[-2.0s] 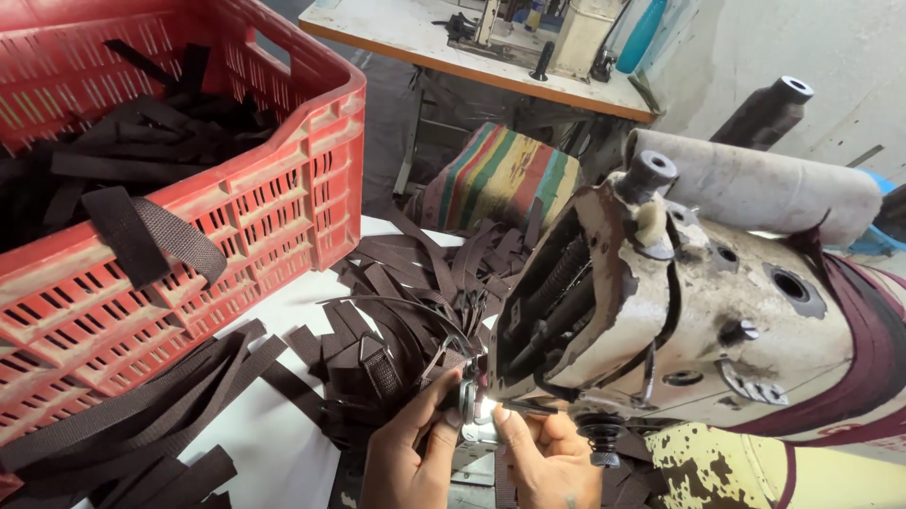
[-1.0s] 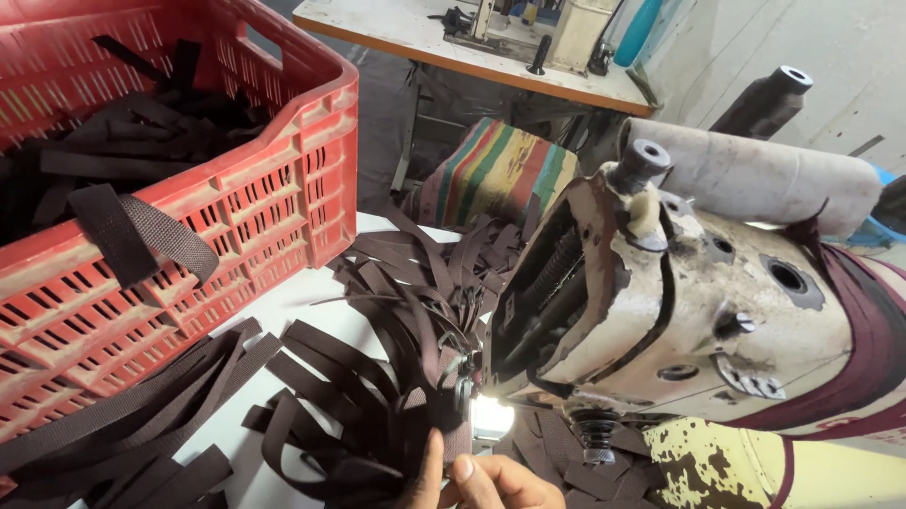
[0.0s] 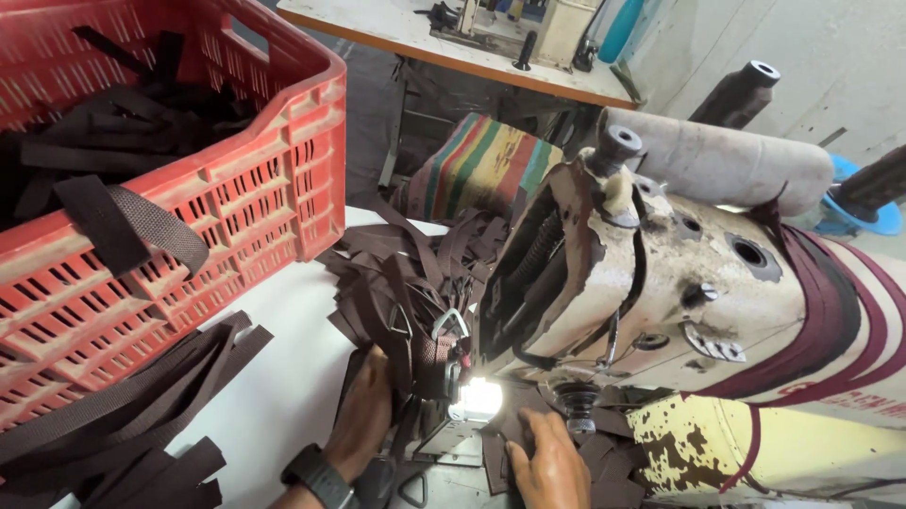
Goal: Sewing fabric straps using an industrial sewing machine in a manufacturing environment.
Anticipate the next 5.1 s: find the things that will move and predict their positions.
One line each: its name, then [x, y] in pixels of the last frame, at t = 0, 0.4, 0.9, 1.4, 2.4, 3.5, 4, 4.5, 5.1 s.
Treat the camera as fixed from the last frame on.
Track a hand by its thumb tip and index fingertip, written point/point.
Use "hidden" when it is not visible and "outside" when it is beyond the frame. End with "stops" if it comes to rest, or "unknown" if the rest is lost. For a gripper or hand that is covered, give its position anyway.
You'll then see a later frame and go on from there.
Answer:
short brown webbing strap: hidden [549, 425] [543, 482] [544, 492] [472, 472] [430, 506] [407, 462] [445, 476] [447, 479]
triangular metal ring: hidden outside outside outside [422, 460] [432, 478] hidden hidden hidden
left hand: [383, 359]/[408, 356] [334, 462]/[321, 437] outside outside [415, 478]/[418, 455] [429, 480]/[432, 475] [411, 477]/[428, 434] [436, 486]/[431, 426] [437, 490]/[439, 463]
right hand: [516, 450]/[525, 417] [541, 430]/[545, 428] [547, 478]/[543, 455] [549, 487]/[539, 474] [500, 491]/[519, 472] outside/[454, 498] unknown

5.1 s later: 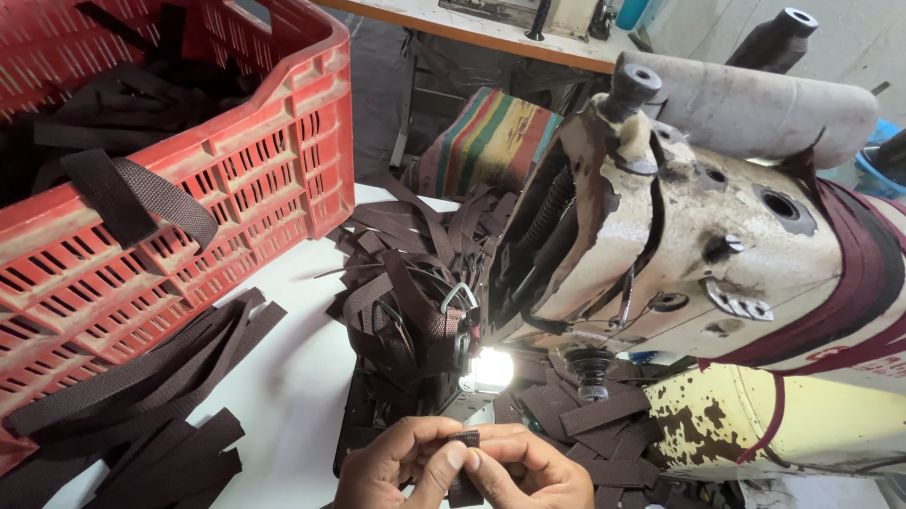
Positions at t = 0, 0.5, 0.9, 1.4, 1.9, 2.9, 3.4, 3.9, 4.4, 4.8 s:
short brown webbing strap: [466, 450] [469, 421] [462, 399] stops
long brown webbing strap: hidden hidden hidden hidden hidden [226, 429] [500, 431] [509, 410] [493, 413] [493, 414]
left hand: [456, 461]/[457, 435] [460, 426]/[456, 399] [449, 383]/[446, 358] [447, 385]/[448, 352] [404, 418]/[408, 397] [218, 449]/[221, 442] [458, 429]/[424, 384] [470, 411]/[466, 417] [462, 411]/[462, 424] [465, 412]/[460, 427]

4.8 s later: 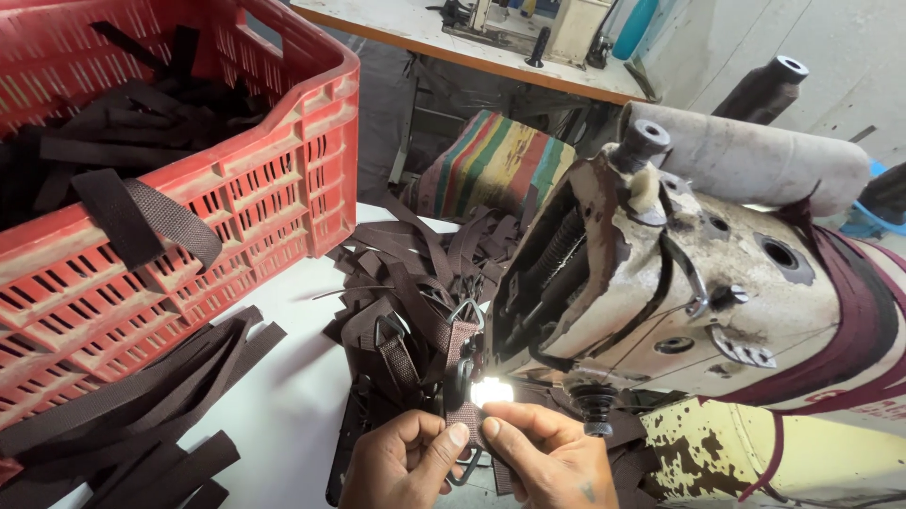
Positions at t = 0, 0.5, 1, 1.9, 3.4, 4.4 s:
short brown webbing strap: [463, 423] [466, 428] [465, 428] [456, 392] [456, 380] [437, 375]
triangular metal ring: [463, 465] [463, 468] [459, 471] [462, 414] [488, 395] [479, 391]
long brown webbing strap: [490, 441] [490, 448] [489, 440] [490, 409] [421, 356] [399, 343]
left hand: [461, 439]/[456, 455] [458, 431]/[445, 407] [457, 428]/[460, 424] [451, 375]/[460, 362] [446, 412]/[459, 365] [440, 377]/[424, 335]
right hand: [495, 431]/[486, 418] [488, 431]/[483, 418] [469, 471]/[454, 490] [455, 426]/[435, 455] [494, 424]/[501, 418] [498, 394]/[499, 400]

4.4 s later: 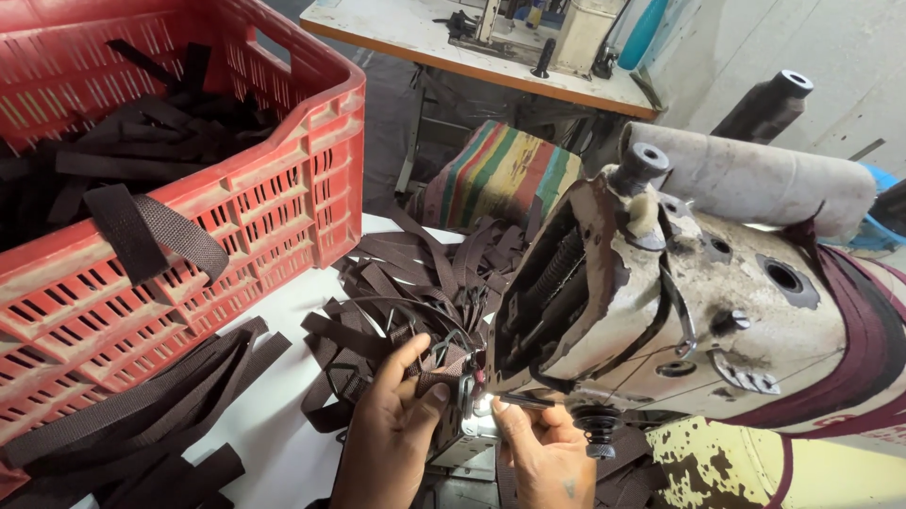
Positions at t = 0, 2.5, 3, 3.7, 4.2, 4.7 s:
short brown webbing strap: [442, 389] [458, 362] stops
triangular metal ring: [484, 406] [472, 335] stops
short brown webbing strap: hidden outside [538, 499] [470, 486] [462, 490] [458, 451]
triangular metal ring: hidden hidden [472, 508] [460, 466] hidden hidden
right hand: [503, 408]/[505, 414] outside/[565, 500] outside [475, 500]/[484, 487] [465, 491]/[473, 482] unknown

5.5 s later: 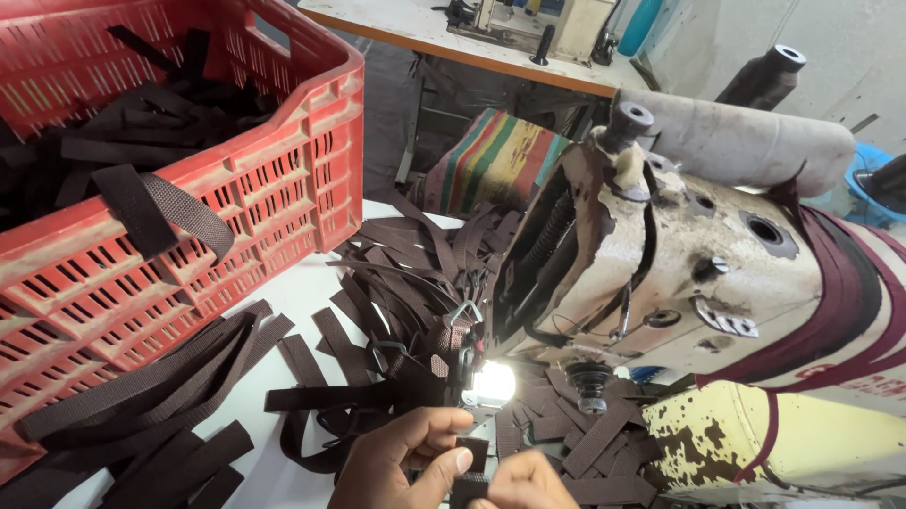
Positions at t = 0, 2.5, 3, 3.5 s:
short brown webbing strap: [471, 464] [466, 410] stops
long brown webbing strap: hidden [182, 414] [236, 381] [294, 436]
left hand: [457, 466]/[464, 428] [205, 429]/[209, 421] [198, 425]/[234, 381] [293, 453]/[292, 458]

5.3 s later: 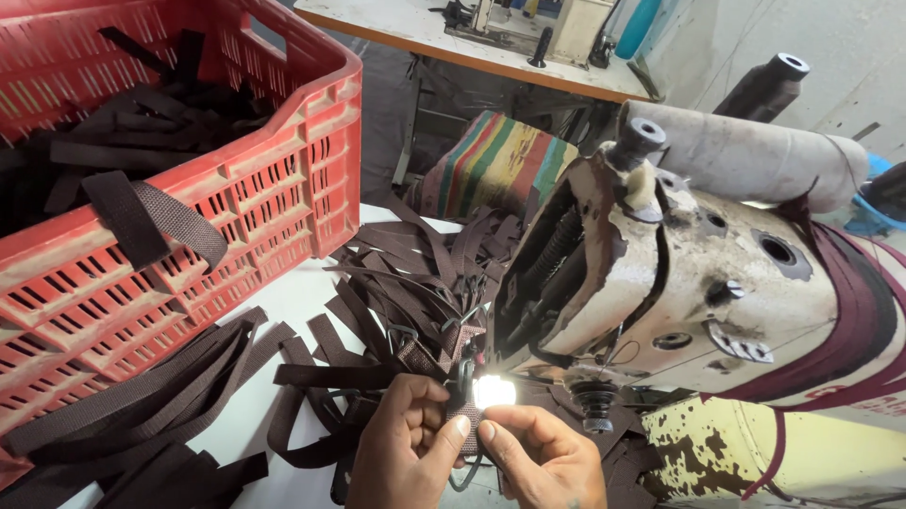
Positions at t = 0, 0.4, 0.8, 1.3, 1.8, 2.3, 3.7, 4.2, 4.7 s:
short brown webbing strap: [467, 427] [467, 434] [461, 425] [460, 395] [463, 391] [455, 374] [452, 427] [446, 377] [442, 350]
triangular metal ring: [463, 472] [462, 473] [461, 455] [470, 418] [484, 412] [494, 400] hidden [467, 332] [460, 323]
long brown webbing strap: [491, 447] [491, 444] [489, 435] [498, 410] [505, 405] [432, 358] [434, 347] [415, 376] [413, 372]
left hand: [461, 431]/[445, 402] [459, 430]/[466, 424] [449, 415]/[454, 403] [451, 378]/[467, 361] [452, 372]/[471, 352] [454, 424]/[456, 385] [460, 449]/[452, 423] unknown
right hand: [489, 435]/[485, 424] [482, 476]/[471, 491] [459, 462]/[442, 483] [465, 424]/[440, 446] [466, 419]/[443, 444] [499, 426]/[505, 409] [469, 454]/[460, 464] [473, 445]/[459, 445] [536, 487]/[538, 465]

